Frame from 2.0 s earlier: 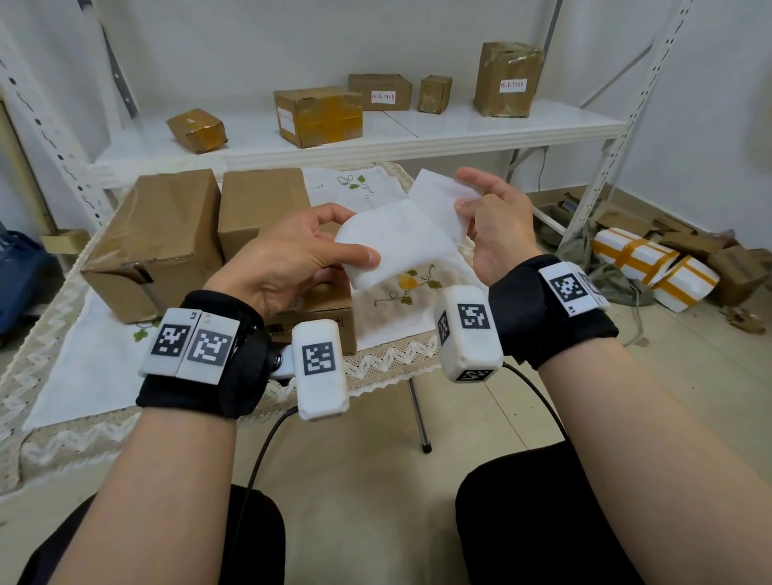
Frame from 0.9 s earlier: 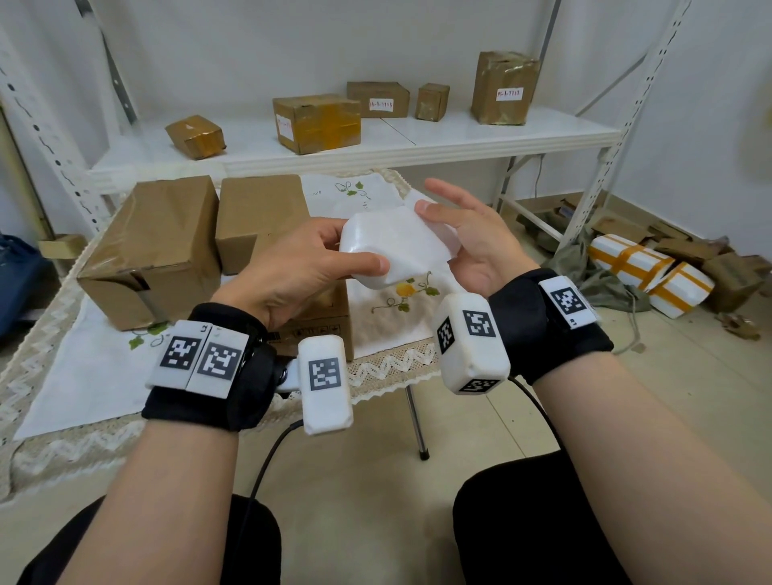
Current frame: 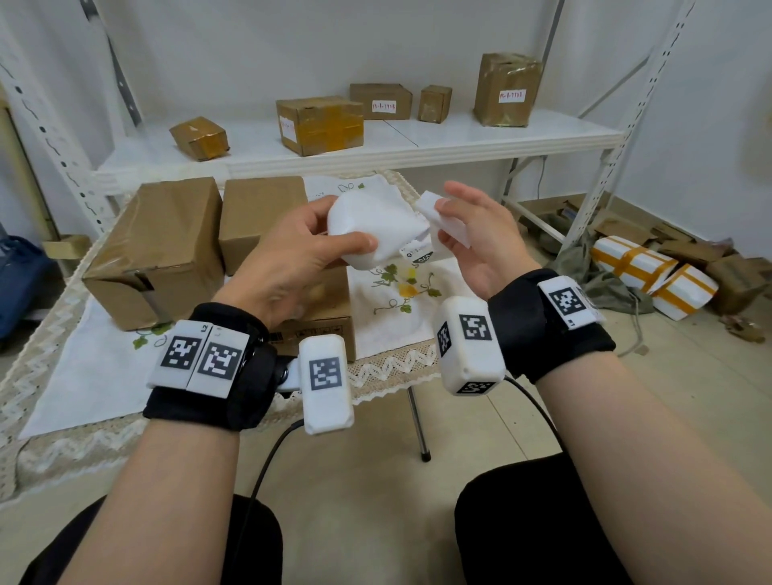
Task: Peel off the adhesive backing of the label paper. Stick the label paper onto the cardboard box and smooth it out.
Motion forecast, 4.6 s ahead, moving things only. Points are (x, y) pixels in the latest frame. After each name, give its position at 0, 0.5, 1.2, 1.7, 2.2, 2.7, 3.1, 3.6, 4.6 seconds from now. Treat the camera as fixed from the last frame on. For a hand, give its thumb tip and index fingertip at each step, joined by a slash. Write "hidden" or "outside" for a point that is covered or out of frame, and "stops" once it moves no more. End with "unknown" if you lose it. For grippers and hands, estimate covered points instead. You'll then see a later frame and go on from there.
white shipping label: (374, 226) (314, 193) (304, 194) (277, 184) (245, 164) (266, 215) (273, 226) (309, 200) (312, 227)
white shipping label: (437, 226) (398, 232) (400, 240) (401, 269) (389, 244) stops
left hand: (374, 241)/(371, 207) (321, 197)/(300, 172) (311, 200)/(290, 175) (288, 197)/(258, 163) (273, 194)/(246, 151) (280, 244)/(268, 203) (280, 254)/(270, 214) (273, 201)/(270, 202) (296, 269)/(263, 236)
right hand: (438, 208)/(443, 188) (406, 245)/(402, 215) (425, 231)/(418, 239) (401, 196)/(389, 196) (290, 180)/(278, 175) (260, 178)/(275, 187) (290, 185)/(280, 200) (325, 199)/(315, 196) (333, 185)/(320, 197)

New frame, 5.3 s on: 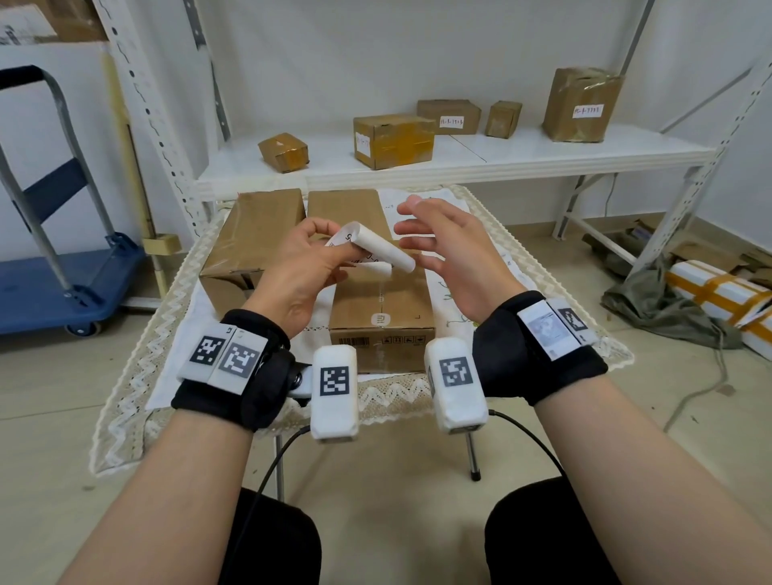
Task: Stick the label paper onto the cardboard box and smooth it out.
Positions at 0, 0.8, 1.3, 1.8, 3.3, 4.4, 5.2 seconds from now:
white shipping label: (374, 246) (383, 236) (373, 242) (362, 245) (352, 247) (356, 252) (344, 245)
left hand: (366, 244)/(343, 234) (363, 250)/(349, 230) (345, 228)/(333, 224) (343, 231)/(331, 225) (335, 240)/(313, 229) (333, 243)/(311, 230) (315, 237)/(300, 233)
right hand: (412, 200)/(398, 210) (415, 217)/(399, 201) (417, 234)/(382, 225) (376, 235)/(392, 252) (355, 258)/(347, 237) (355, 262)/(348, 247) (365, 262)/(354, 252)

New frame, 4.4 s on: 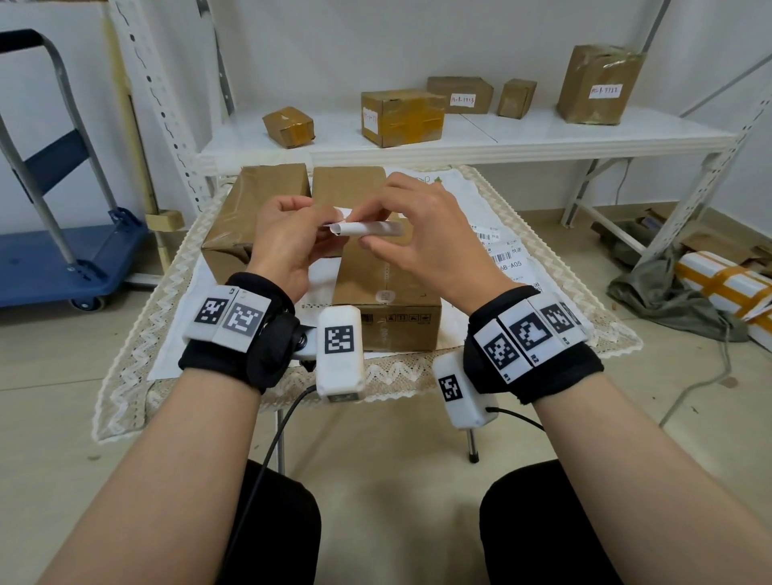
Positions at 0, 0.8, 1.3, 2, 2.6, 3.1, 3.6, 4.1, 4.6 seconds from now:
white shipping label: (362, 227) (349, 219) (358, 219) (367, 225) (377, 217) (387, 223) (380, 238) stops
left hand: (338, 218)/(316, 204) (320, 211)/(305, 207) (328, 214)/(304, 202) (346, 209)/(359, 192) (367, 224)/(368, 181) (374, 249)/(378, 215) (369, 263)/(371, 224) (377, 264)/(372, 225) (378, 261)/(372, 220)
right hand: (360, 237)/(354, 220) (371, 236)/(360, 226) (384, 218)/(365, 213) (378, 246)/(374, 219) (383, 247)/(389, 199) (392, 251)/(398, 204) (390, 262)/(388, 233) (391, 256)/(387, 245) (400, 245)/(384, 247)

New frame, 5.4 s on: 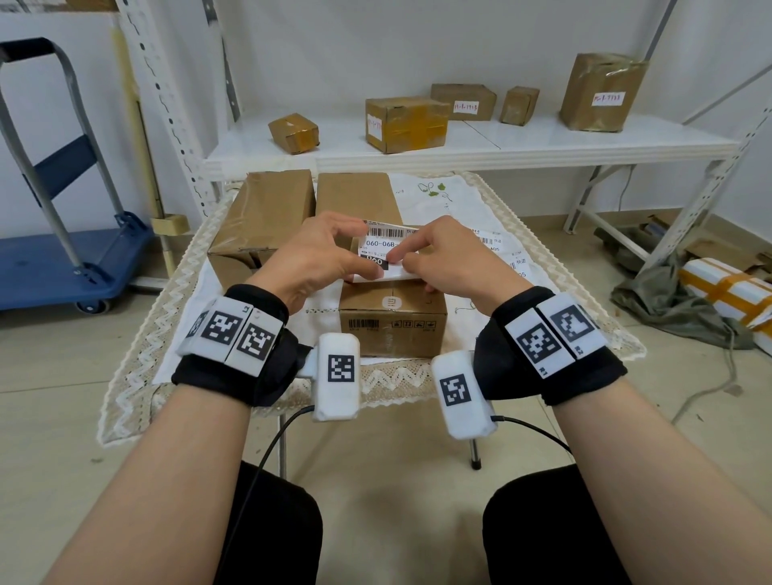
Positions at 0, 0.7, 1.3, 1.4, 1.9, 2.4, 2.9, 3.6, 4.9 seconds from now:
left hand: (384, 272)/(387, 233) (383, 273)/(381, 239) (388, 268)/(395, 252) (388, 265)/(400, 252) (394, 266)/(398, 268) (400, 290)/(398, 285) (402, 284)/(392, 290) (389, 267)/(404, 256) (369, 248)/(381, 229)
right hand: (402, 251)/(387, 258) (396, 250)/(382, 258) (406, 250)/(390, 263) (411, 250)/(391, 263) (428, 249)/(401, 259) (416, 250)/(391, 248) (404, 251)/(384, 240) (409, 246)/(390, 229) (399, 253)/(396, 223)

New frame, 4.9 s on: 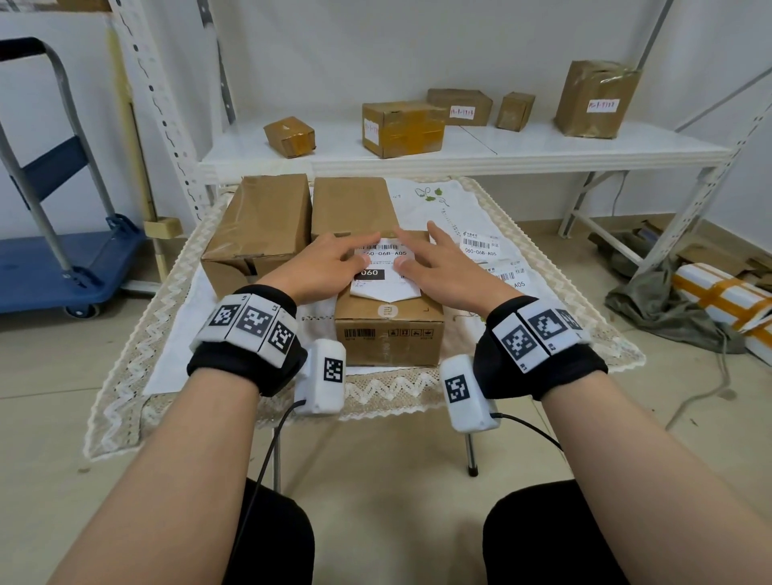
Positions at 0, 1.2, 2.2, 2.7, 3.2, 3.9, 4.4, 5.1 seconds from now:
white shipping label: (385, 270) (383, 271) (381, 270) (382, 269) (390, 242) (412, 262) (423, 279) (399, 271)
small cardboard box with round seal: (388, 302) (388, 302) (388, 302) (388, 299) (389, 261) (413, 270) (414, 282) (394, 278)
left hand: (366, 254)/(378, 235) (377, 296)/(369, 242) (383, 292)/(360, 236) (380, 276)/(359, 274) (358, 214)/(348, 225) (396, 228)/(388, 209) (395, 235)/(381, 209) (376, 226)/(367, 205)
right hand: (396, 260)/(393, 229) (390, 298)/(395, 246) (403, 291)/(398, 246) (407, 269)/(419, 236) (422, 255)/(428, 207) (407, 201)/(434, 132) (437, 174)/(480, 108) (389, 219)/(423, 140)

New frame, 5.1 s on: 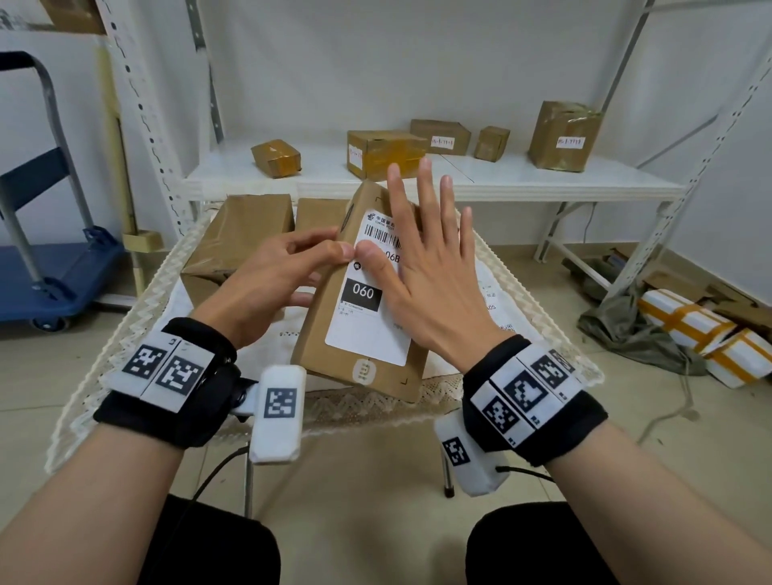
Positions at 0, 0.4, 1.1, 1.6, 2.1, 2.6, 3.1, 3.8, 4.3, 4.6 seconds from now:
white shipping label: (374, 289) (391, 301) (394, 301) (409, 304) (393, 316) (414, 309) (404, 318) (421, 299) (412, 313) (423, 316)
small cardboard box with round seal: (368, 296) (381, 306) (387, 306) (394, 307) (389, 311) (397, 309) (395, 309) (406, 302) (401, 306) (405, 311)
left hand: (352, 247)/(346, 226) (370, 260)/(358, 237) (382, 255)/(371, 225) (386, 259)/(375, 229) (388, 253)/(388, 228) (402, 260)/(385, 220) (400, 265)/(392, 226) (410, 270)/(384, 219) (402, 269)/(391, 225) (414, 277)/(398, 226)
right hand: (365, 241)/(397, 170) (410, 218)/(448, 155) (386, 228)/(418, 162) (416, 196)/(455, 138) (380, 217)/(411, 150) (406, 180)/(447, 122) (382, 205)/(423, 137) (451, 153)/(507, 99) (389, 190)/(437, 131) (392, 165)/(447, 104)

